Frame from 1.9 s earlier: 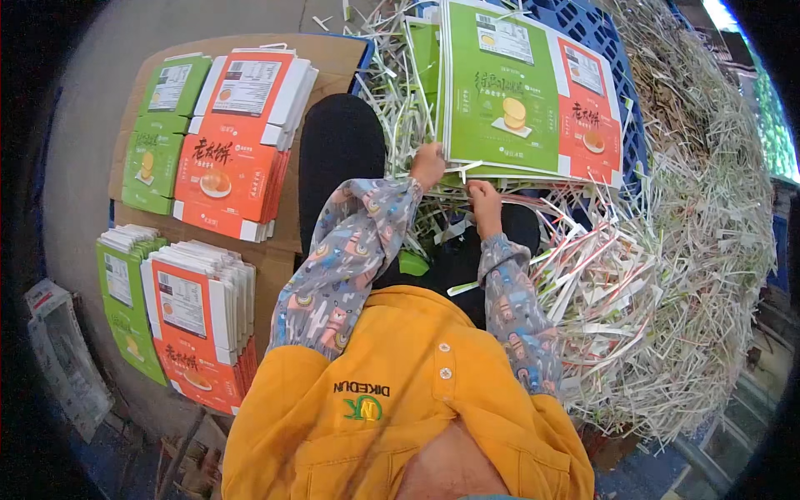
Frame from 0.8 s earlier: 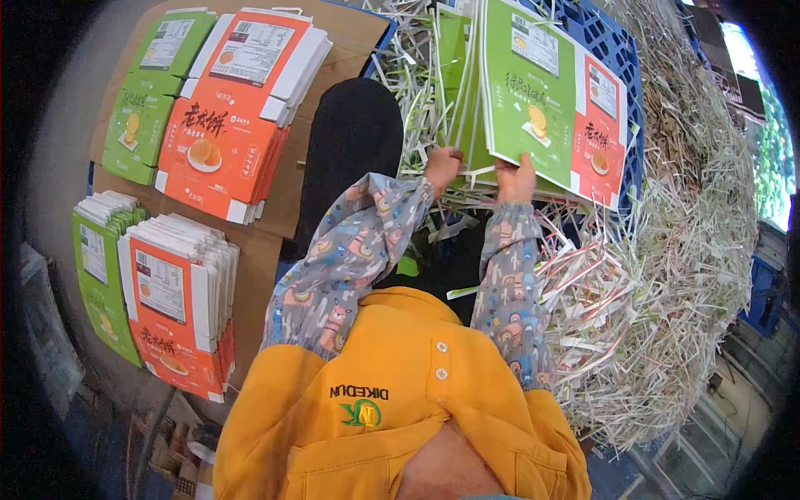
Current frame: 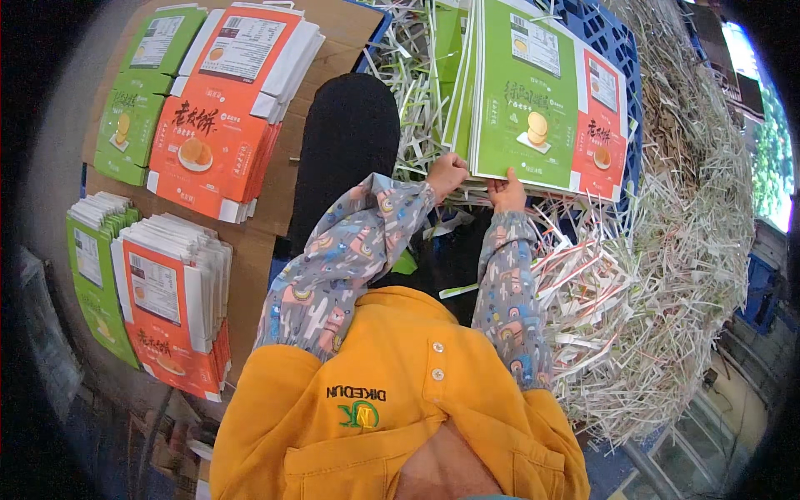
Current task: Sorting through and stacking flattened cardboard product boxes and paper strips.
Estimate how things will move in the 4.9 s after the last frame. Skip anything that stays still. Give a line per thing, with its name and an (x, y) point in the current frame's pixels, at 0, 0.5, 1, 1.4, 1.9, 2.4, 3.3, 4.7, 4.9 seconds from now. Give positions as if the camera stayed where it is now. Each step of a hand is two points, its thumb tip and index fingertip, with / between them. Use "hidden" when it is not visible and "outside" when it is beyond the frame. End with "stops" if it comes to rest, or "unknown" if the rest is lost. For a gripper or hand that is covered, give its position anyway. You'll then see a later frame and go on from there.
stack of green flattened boxes: (530, 95) (528, 96) (535, 95) (495, 134) (494, 129) (501, 163) (511, 176) (518, 136) (509, 148)
stack of orange flattened boxes: (601, 127) (599, 125) (605, 129) (585, 147) (589, 153) (599, 161) (602, 170) (614, 188) (603, 187)
left hand: (467, 174)/(463, 169) (469, 176)/(467, 170) (482, 160)/(482, 161) (468, 156)/(467, 153) (466, 158)/(461, 148) (442, 103)/(430, 77) (445, 95)/(430, 79) (486, 152)/(485, 145) (483, 174)/(481, 164)
right hand: (512, 168)/(508, 166) (514, 171)/(510, 170) (538, 161)/(537, 156) (494, 211)/(482, 197) (516, 212)/(505, 201) (522, 249)/(522, 239) (539, 258)/(535, 247) (528, 282)/(531, 274) (536, 267)/(545, 264)

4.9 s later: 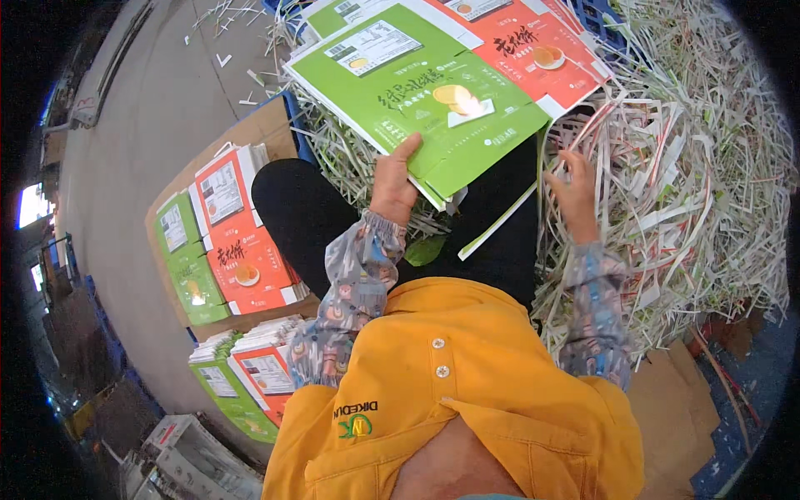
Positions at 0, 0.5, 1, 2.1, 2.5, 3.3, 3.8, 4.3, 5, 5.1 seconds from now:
stack of green flattened boxes: (419, 97) (419, 100) (417, 101) (429, 105) (447, 107) (463, 122) (484, 107) (480, 108) (482, 134) (482, 131)
left hand: (414, 137)/(416, 129) (442, 176)/(448, 166) (436, 197)/(433, 188) (416, 156)/(416, 147) (401, 182)/(404, 178) (405, 167)/(401, 173) (307, 146)/(312, 158) (343, 138)/(329, 133) (352, 115)/(345, 119) (337, 104)/(346, 110)
right hand: (555, 171)/(562, 161) (484, 136)/(475, 131) (481, 138)/(478, 131) unknown

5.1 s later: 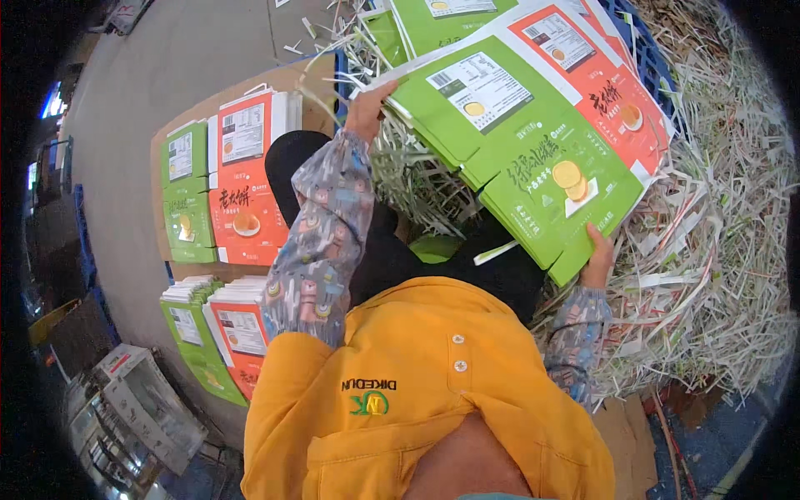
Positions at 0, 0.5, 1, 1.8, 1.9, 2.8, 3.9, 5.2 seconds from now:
stack of green flattened boxes: (521, 152) (528, 182) (509, 161) (514, 153) (513, 152) (504, 154) (520, 158) (436, 131)
stack of orange flattened boxes: (598, 87) (584, 90) (571, 88) (577, 95) (577, 93) (570, 97) (585, 96) (588, 85)
left hand: (392, 82)/(397, 90) (356, 50)/(355, 62) (313, 93)/(295, 92) (434, 181)/(431, 171) (440, 179)/(435, 172) (446, 170)/(438, 166) (353, 146)/(357, 157) (400, 175)/(400, 160)
right hand: (592, 228)/(590, 219) (613, 236)/(601, 229) (621, 235)/(606, 224) (611, 225)/(600, 213) (612, 224)/(599, 212) (606, 224)/(595, 211) (608, 225)/(596, 211) (591, 162)/(596, 149)

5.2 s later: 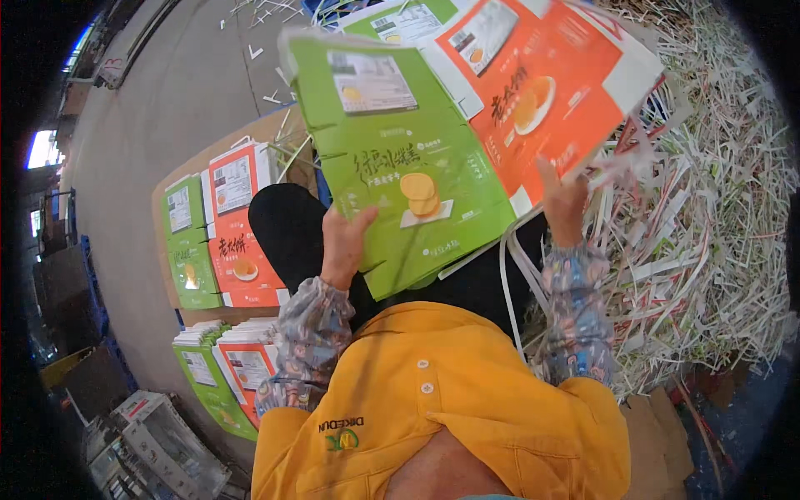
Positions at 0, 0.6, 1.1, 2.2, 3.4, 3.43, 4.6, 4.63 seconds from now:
stack of green flattened boxes: (394, 162) (380, 160) (378, 149) (363, 194) (257, 103) (306, 72) (451, 93) (453, 90)
stack of orange flattened boxes: (531, 85) (512, 103) (524, 109) (513, 106) (489, 115) (502, 120) (515, 130) (515, 130)
left hand: (366, 208)/(366, 195) (355, 208)/(353, 193) (314, 182)/(312, 164) (293, 224)/(296, 203) (224, 125)/(234, 92) (259, 100)/(267, 67) (375, 104)/(363, 92) (378, 111)/(366, 98)
right hand: (554, 161)/(559, 147) (545, 163)/(552, 154) (569, 166)/(568, 163) (568, 156)/(593, 143) (502, 65)/(514, 32) (519, 60)/(535, 23) (534, 76)/(535, 59) (535, 77)/(537, 62)

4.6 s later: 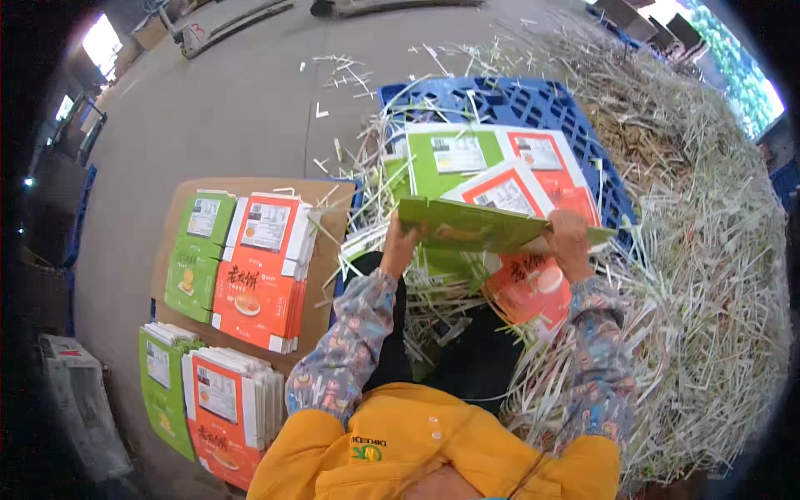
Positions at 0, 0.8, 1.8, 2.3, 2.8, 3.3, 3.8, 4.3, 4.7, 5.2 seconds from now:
stack of green flattened boxes: (488, 225) (470, 217) (414, 261) (320, 256) (216, 227) (162, 246) (193, 256) (201, 254) stops
left hand: (427, 222)/(420, 207) (419, 254)/(420, 245) (347, 286)/(351, 274) (247, 323)/(273, 298) (219, 303)/(220, 295) (192, 281)/(188, 281) (216, 292)/(215, 293) (238, 302)/(237, 301) (325, 246)/(322, 239) (490, 302)/(492, 308)
right hand: (549, 229)/(554, 217) (544, 187)/(556, 170) (495, 256)/(491, 252) (411, 235)/(411, 219) (246, 203)/(248, 185) (298, 237)/(300, 241) (503, 292)/(504, 296) (568, 337)/(567, 338) (550, 339)/(555, 334) (510, 330)/(516, 321)

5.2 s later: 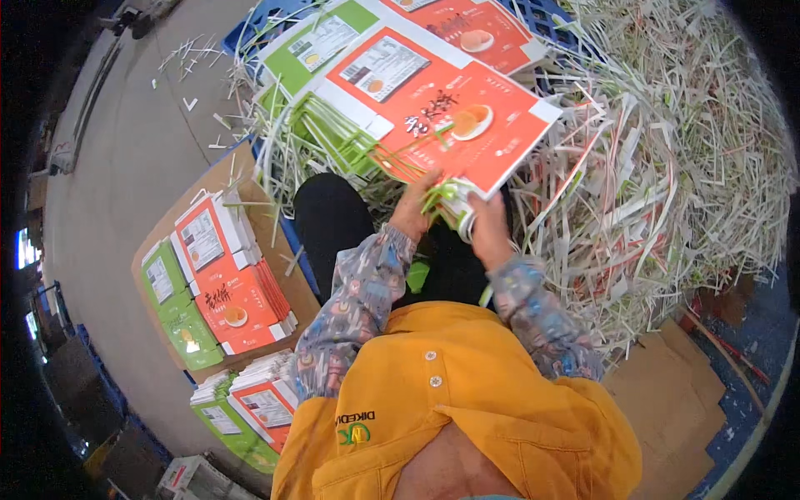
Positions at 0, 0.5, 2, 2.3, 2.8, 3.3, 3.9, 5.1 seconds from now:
stack of orange flattened boxes: (438, 110) (424, 119) (419, 134) (463, 126) (513, 135) (470, 218) (300, 304) (422, 134)
left hand: (439, 170)/(446, 175) (429, 170)/(433, 167) (433, 208)/(442, 209) (390, 249)/(381, 248) (405, 165)/(390, 135) (416, 147)/(417, 131) (320, 142)/(334, 119) (397, 179)/(398, 165)
right hand: (477, 190)/(480, 176) (457, 211)/(453, 211) (501, 152)/(501, 144) (593, 122)/(584, 113) (621, 141)/(616, 129) (706, 198)/(688, 167) (677, 220)/(663, 185) (472, 191)/(467, 177)

